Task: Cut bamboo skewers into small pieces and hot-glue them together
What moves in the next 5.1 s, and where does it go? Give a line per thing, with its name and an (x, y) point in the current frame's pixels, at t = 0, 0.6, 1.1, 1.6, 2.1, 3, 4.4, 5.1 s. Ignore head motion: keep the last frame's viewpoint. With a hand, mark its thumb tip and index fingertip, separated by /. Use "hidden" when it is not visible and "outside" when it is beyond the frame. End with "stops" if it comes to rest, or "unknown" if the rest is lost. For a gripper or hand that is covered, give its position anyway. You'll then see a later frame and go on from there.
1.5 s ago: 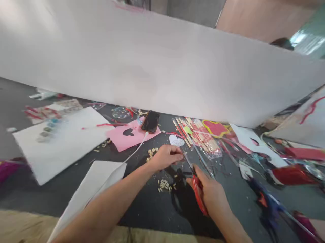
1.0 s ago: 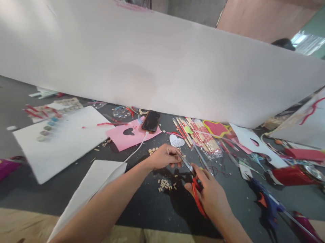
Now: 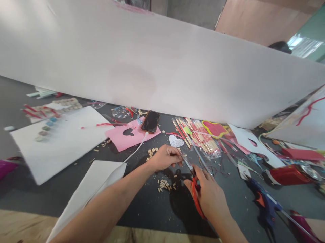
left hand: (184, 159)/(183, 162) (185, 161)/(184, 164) (185, 161)/(183, 163) (186, 162)/(185, 165) (184, 161)/(183, 164) (184, 161)/(183, 165) (186, 161)/(184, 164) (182, 151)/(181, 157)

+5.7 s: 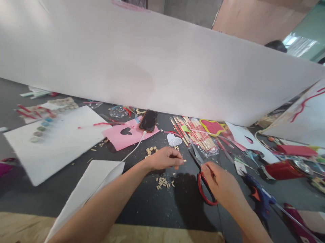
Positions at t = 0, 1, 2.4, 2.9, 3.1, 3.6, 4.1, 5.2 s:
short bamboo skewer: (183, 161) (186, 169) (176, 145) (176, 144) (176, 144) (177, 146) (177, 146) (182, 157)
left hand: (184, 162)/(182, 166) (188, 169)/(183, 174) (178, 144)/(178, 149) (177, 143)/(177, 148) (177, 143)/(177, 148) (179, 145)/(178, 149) (179, 146)/(179, 149) (186, 159)/(183, 163)
right hand: (202, 167)/(203, 174) (190, 166)/(190, 181) (178, 175)/(172, 172) (169, 176)/(165, 176) (177, 174)/(171, 173) (182, 173)/(178, 172) (172, 172)/(168, 174) (188, 159)/(185, 152)

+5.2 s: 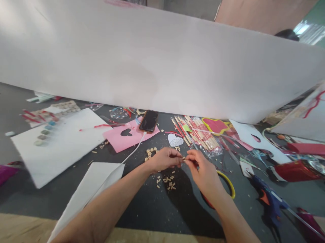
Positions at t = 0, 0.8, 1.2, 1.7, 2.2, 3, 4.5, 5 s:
scissors with red and yellow handles: (212, 171) (212, 171) (212, 171) (212, 171) (212, 171) (212, 171) (212, 175) (198, 177)
short bamboo skewer: (182, 159) (184, 160) (185, 162) (185, 161) (185, 161) (185, 160) (183, 152) (182, 155)
left hand: (187, 160)/(184, 164) (186, 161)/(185, 166) (185, 165)/(185, 168) (186, 162)/(187, 163) (185, 161)/(185, 165) (185, 160)/(184, 165) (184, 152)/(184, 156) (185, 154)/(184, 160)
right hand: (189, 160)/(186, 154) (190, 159)/(186, 162) (188, 161)/(187, 166) (189, 158)/(188, 164) (189, 158)/(188, 163) (188, 158)/(187, 163) (207, 182)/(214, 164) (192, 186)/(197, 165)

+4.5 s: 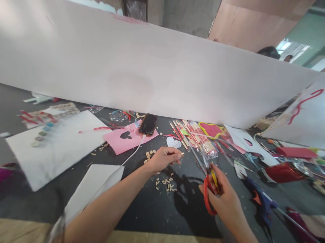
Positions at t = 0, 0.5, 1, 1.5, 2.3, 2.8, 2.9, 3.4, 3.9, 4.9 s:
scissors with red and yellow handles: (208, 177) (195, 179) (193, 180) (193, 181) (193, 183) (193, 183) (192, 182) (193, 183) stops
left hand: (183, 154)/(183, 158) (184, 156)/(183, 162) (182, 158)/(182, 163) (184, 158)/(182, 162) (183, 163)/(181, 167) (183, 161)/(183, 161) (182, 160)/(183, 162) (182, 163)/(181, 165) stops
right hand: (204, 183)/(211, 166) (190, 187)/(195, 167) (190, 182)/(190, 165) (190, 182)/(190, 167) (188, 185)/(190, 170) (188, 181)/(189, 170) (189, 182)/(190, 170) (188, 184)/(191, 169) (187, 183)/(190, 172) (188, 183)/(190, 173)

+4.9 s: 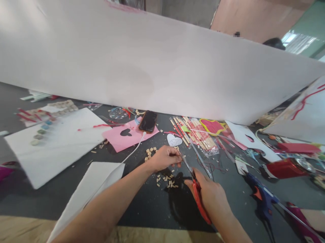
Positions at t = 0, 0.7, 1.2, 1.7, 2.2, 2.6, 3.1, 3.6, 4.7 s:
scissors with red and yellow handles: (194, 182) (194, 179) (194, 180) (194, 180) (196, 179) (201, 176) (204, 173) (206, 170) (206, 170)
short bamboo skewer: (181, 156) (180, 156) (181, 156) (179, 156) (181, 156) (176, 145) (183, 159) (185, 168) (185, 172)
left hand: (184, 159)/(182, 163) (183, 159)/(183, 162) (184, 159)/(184, 162) (183, 160)/(183, 164) (185, 159)/(184, 161) (178, 146)/(176, 151) (183, 161)/(182, 161) (183, 170)/(182, 173) (188, 172)/(185, 178)
right hand: (189, 179)/(191, 169) (188, 179)/(193, 165) (188, 178)/(191, 169) (188, 179)/(192, 166) (189, 179)/(193, 167) (200, 177)/(204, 162) (204, 168)/(202, 170) (185, 168)/(188, 179) (187, 169)/(188, 182)

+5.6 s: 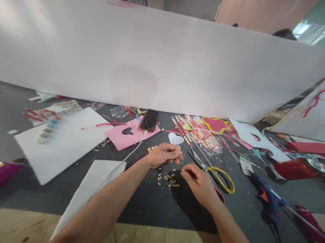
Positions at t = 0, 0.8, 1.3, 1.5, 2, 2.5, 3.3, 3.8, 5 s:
short bamboo skewer: (180, 153) (180, 149) (179, 146) (179, 146) (179, 148) (183, 160) (185, 166) stops
left hand: (182, 152)/(181, 160) (181, 150)/(181, 153) (179, 147)/(181, 148) (180, 148)/(181, 149) (181, 150)/(180, 152) (184, 161)/(184, 164) (185, 166)/(184, 171) (185, 165)/(185, 170) (184, 169)/(188, 168)
right hand: (183, 170)/(182, 173) (184, 170)/(180, 171) (180, 172)/(173, 166) (179, 172)/(174, 171) (178, 172)/(172, 170) (188, 166)/(185, 166) (190, 167)/(189, 157) (190, 167)/(186, 163) (191, 163)/(190, 168)

